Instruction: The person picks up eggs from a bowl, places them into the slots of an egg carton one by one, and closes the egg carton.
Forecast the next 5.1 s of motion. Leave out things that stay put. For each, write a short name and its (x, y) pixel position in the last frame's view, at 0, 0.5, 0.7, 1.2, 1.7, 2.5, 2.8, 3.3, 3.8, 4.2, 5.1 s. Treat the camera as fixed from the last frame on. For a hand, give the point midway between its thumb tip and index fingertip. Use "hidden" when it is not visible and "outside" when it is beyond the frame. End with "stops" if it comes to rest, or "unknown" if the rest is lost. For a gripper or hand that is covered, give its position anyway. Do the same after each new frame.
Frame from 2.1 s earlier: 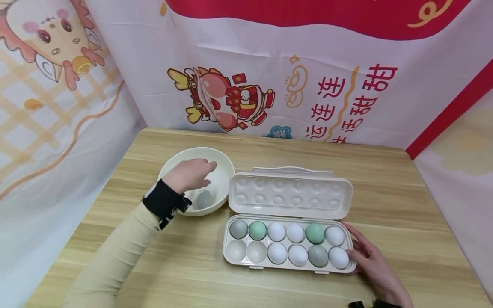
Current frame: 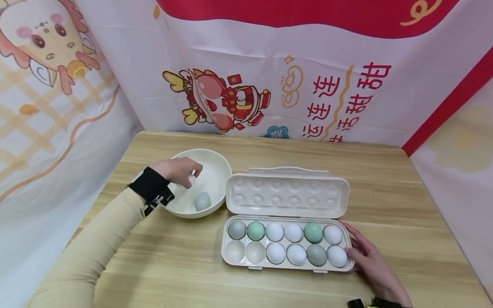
white egg: (190, 179) (193, 179) (196, 181) (203, 191) (207, 202) (217, 215) (220, 220) (227, 227) (238, 236) (247, 245) (259, 255)
left hand: (189, 181) (191, 183) (193, 185) (200, 193) (205, 202) (216, 215) (219, 219) (224, 227) (235, 236) (243, 245) (256, 254)

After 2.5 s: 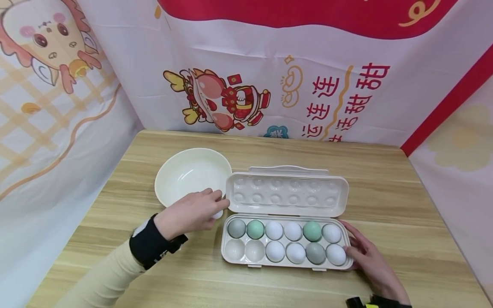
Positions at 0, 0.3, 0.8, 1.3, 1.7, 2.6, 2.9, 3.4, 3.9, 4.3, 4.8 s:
white egg: (216, 213) (220, 218) (226, 225) (237, 234) (246, 243) (259, 253) (259, 253) (258, 253) (255, 250) stops
left hand: (216, 213) (218, 217) (224, 226) (234, 234) (243, 243) (255, 252) (254, 250) (253, 247) (240, 231) (224, 208) (211, 192)

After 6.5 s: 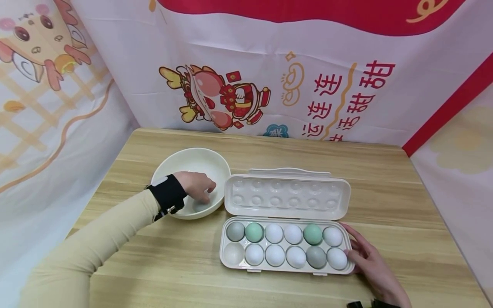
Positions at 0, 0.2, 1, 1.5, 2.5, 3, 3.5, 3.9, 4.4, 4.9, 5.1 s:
grey-green egg: (203, 200) (203, 201) (208, 198) (209, 196) (208, 189) (208, 190) (213, 201) (219, 215) (230, 238) (234, 250) (235, 254)
left hand: (203, 197) (202, 199) (201, 201) (202, 196) (207, 189) (207, 191) (212, 201) (216, 216) (226, 236) (230, 248) (232, 251)

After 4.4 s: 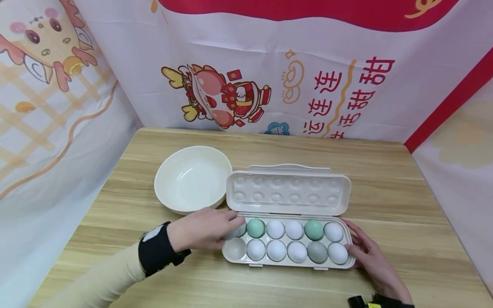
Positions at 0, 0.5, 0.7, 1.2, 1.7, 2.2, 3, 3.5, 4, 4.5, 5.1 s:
grey-green egg: (230, 233) (234, 245) (235, 248) (235, 251) (237, 252) (237, 253) (234, 247) stops
left hand: (226, 231) (231, 243) (232, 245) (232, 247) (234, 250) (236, 247) (233, 205) (236, 174) (235, 174) (235, 176) (233, 179)

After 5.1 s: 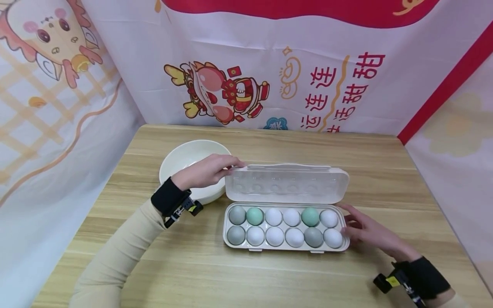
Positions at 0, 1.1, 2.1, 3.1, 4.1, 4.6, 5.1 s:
plastic egg carton with hinged lid: (287, 209) (288, 213) (291, 219) (293, 223) stops
left hand: (236, 171) (236, 174) (235, 191) (237, 217) (240, 228) stops
right hand: (334, 215) (327, 181) (333, 195) (339, 220) (340, 239) (339, 244) (337, 244)

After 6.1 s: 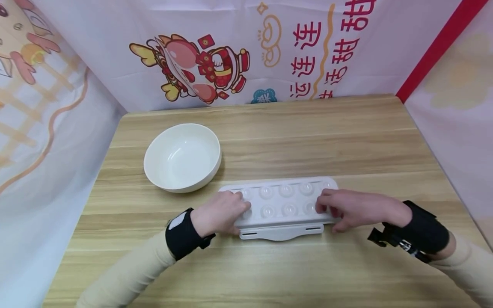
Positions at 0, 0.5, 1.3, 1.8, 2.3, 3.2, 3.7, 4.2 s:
plastic egg carton with hinged lid: (279, 206) (278, 206) (278, 206) (276, 198) (273, 190) (274, 181) (274, 183) (273, 185)
left hand: (236, 223) (238, 226) (243, 211) (241, 204) (239, 194) (241, 186) (241, 188) (240, 190)
right hand: (321, 223) (317, 221) (314, 220) (309, 212) (304, 202) (295, 185) stops

